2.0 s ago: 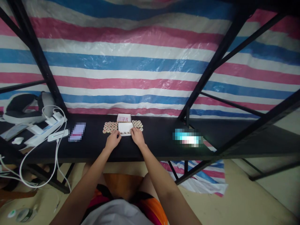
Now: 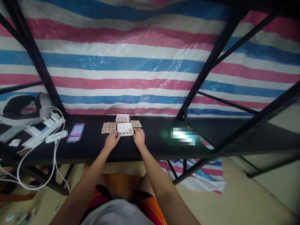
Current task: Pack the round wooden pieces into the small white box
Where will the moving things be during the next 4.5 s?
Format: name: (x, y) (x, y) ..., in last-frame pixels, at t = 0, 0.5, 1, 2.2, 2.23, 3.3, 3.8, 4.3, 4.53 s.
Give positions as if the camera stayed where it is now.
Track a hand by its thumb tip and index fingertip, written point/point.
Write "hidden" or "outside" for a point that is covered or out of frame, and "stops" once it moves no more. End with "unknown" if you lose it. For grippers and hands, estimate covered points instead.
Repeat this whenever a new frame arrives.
right hand: (136, 134)/(133, 130) (136, 132)/(135, 131) (136, 132)/(137, 132) (133, 131)/(131, 130) (133, 131)/(131, 130) (128, 133)/(127, 132) (125, 136)/(124, 131) stops

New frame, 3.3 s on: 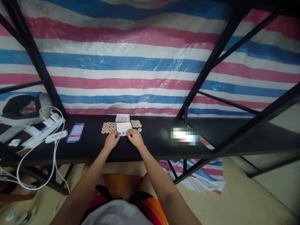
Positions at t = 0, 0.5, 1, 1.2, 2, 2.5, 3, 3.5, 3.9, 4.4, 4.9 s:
right hand: (128, 133)/(127, 132) (125, 136)/(124, 131) (125, 136)/(124, 130) (125, 136)/(125, 131) (129, 132)/(128, 129) (138, 133)/(135, 127) (137, 132)/(136, 128) stops

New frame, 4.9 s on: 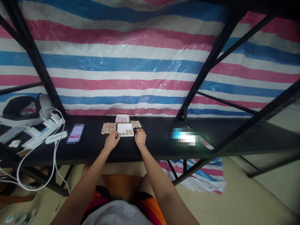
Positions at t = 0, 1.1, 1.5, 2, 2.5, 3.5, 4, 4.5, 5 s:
round wooden piece: hidden hidden hidden hidden hidden (136, 130) (127, 130) (122, 132) hidden
right hand: (138, 133)/(136, 131) (137, 133)/(136, 131) (137, 133)/(136, 131) (137, 133)/(136, 131) (137, 133)/(135, 131) (137, 132)/(135, 129) (129, 132)/(127, 130) (122, 132)/(122, 133) (137, 132)/(134, 127)

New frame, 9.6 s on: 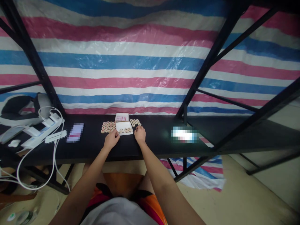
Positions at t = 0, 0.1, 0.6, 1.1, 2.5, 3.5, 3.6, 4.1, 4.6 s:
round wooden piece: (136, 128) (137, 128) (136, 129) (136, 129) (120, 129) (120, 129) (121, 129) hidden hidden
right hand: (137, 130)/(137, 129) (137, 130)/(136, 129) (136, 131)/(135, 130) (136, 131)/(135, 130) (120, 131)/(119, 130) (119, 129)/(120, 131) (121, 127)/(121, 128) (140, 128)/(138, 125) (139, 131)/(139, 130)

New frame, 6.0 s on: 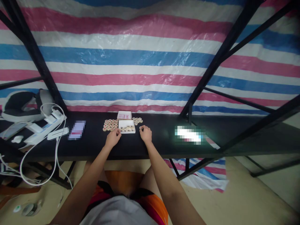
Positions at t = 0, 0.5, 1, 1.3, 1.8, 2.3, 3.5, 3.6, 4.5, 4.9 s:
round wooden piece: (141, 128) (141, 128) (141, 128) (141, 128) (141, 128) (141, 128) (141, 128) (141, 128) (138, 126) (130, 123)
right hand: (141, 130)/(141, 129) (142, 129)/(141, 129) (142, 130)/(141, 129) (142, 130)/(141, 129) (142, 130)/(141, 129) (142, 129)/(141, 129) (142, 129)/(141, 129) (142, 129)/(141, 129) (139, 129)/(138, 126) (131, 125)/(130, 124)

